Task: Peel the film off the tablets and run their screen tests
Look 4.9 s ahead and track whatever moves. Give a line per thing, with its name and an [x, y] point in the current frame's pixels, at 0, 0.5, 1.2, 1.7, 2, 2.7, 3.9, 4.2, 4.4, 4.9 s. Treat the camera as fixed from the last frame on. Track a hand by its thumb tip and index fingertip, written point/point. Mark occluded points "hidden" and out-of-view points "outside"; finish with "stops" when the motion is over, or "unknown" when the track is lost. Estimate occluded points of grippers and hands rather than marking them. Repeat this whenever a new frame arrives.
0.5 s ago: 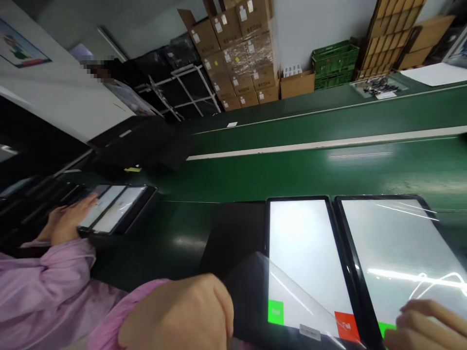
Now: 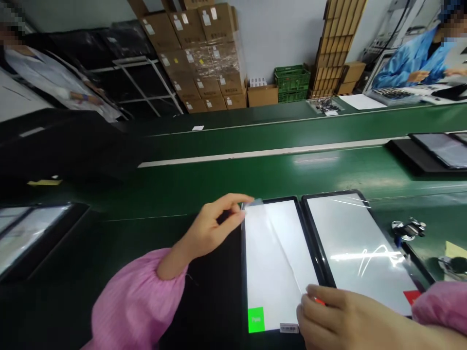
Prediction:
black tablet: [279, 262] [279, 262] [279, 262] [279, 262] [279, 262] [279, 262] [275, 262] [272, 261] [276, 260] [274, 250]
black tablet: [356, 253] [356, 253] [356, 253] [356, 253] [356, 253] [356, 253] [356, 258] [355, 263] [356, 260] hidden
clear screen film: [356, 253] [356, 253] [356, 253] [356, 253] [356, 253] [356, 253] [356, 258] [355, 263] [356, 260] hidden
clear screen film: [276, 261] [273, 188] [275, 207] [276, 211] [282, 260] [282, 260] [275, 262] [272, 261] [276, 260] [274, 250]
left hand: [241, 210]/[254, 206] [240, 203]/[244, 208] [254, 229]/[249, 192] [255, 217]/[242, 199] outside/[264, 319] [233, 341]/[247, 293] [247, 209]/[242, 202] [238, 201]/[240, 203] [258, 213]/[257, 208] [256, 202]/[258, 199]
right hand: [305, 331]/[318, 349] [289, 178]/[297, 179] [283, 208]/[295, 206] [290, 185]/[278, 206] [288, 265]/[270, 224] outside/[353, 318] [378, 191]/[352, 183] [368, 199]/[350, 186] [363, 200]/[351, 188] unknown

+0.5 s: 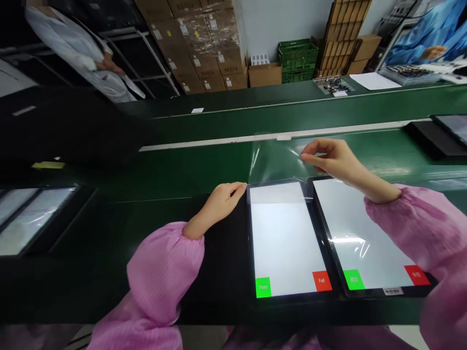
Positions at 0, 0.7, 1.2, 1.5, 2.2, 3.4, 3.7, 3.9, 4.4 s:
black tablet: [286, 238] [286, 238] [286, 238] [286, 238] [286, 238] [280, 239] [277, 239] [282, 237] [279, 230]
black tablet: [365, 233] [365, 233] [365, 233] [365, 233] [365, 233] [359, 237] [357, 242] [359, 239] hidden
clear screen film: [365, 233] [365, 233] [365, 233] [365, 233] [365, 233] [359, 237] [357, 242] [359, 239] hidden
clear screen film: [279, 170] [282, 186] [282, 191] [288, 238] [288, 238] [280, 239] [277, 239] [282, 237] [279, 230]
left hand: [245, 184]/[249, 191] [263, 205]/[256, 171] [263, 195]/[249, 178] outside/[274, 284] [244, 303]/[255, 264] [253, 189]/[248, 183] [244, 182]/[245, 185] [264, 194]/[262, 189] [262, 183]/[263, 182]
right hand: [297, 157]/[305, 159] [294, 184]/[304, 184] [299, 163]/[284, 187] [293, 243]/[275, 205] [379, 317]/[354, 287] [388, 171]/[360, 166] [376, 180]/[357, 169] [371, 182]/[358, 171] unknown

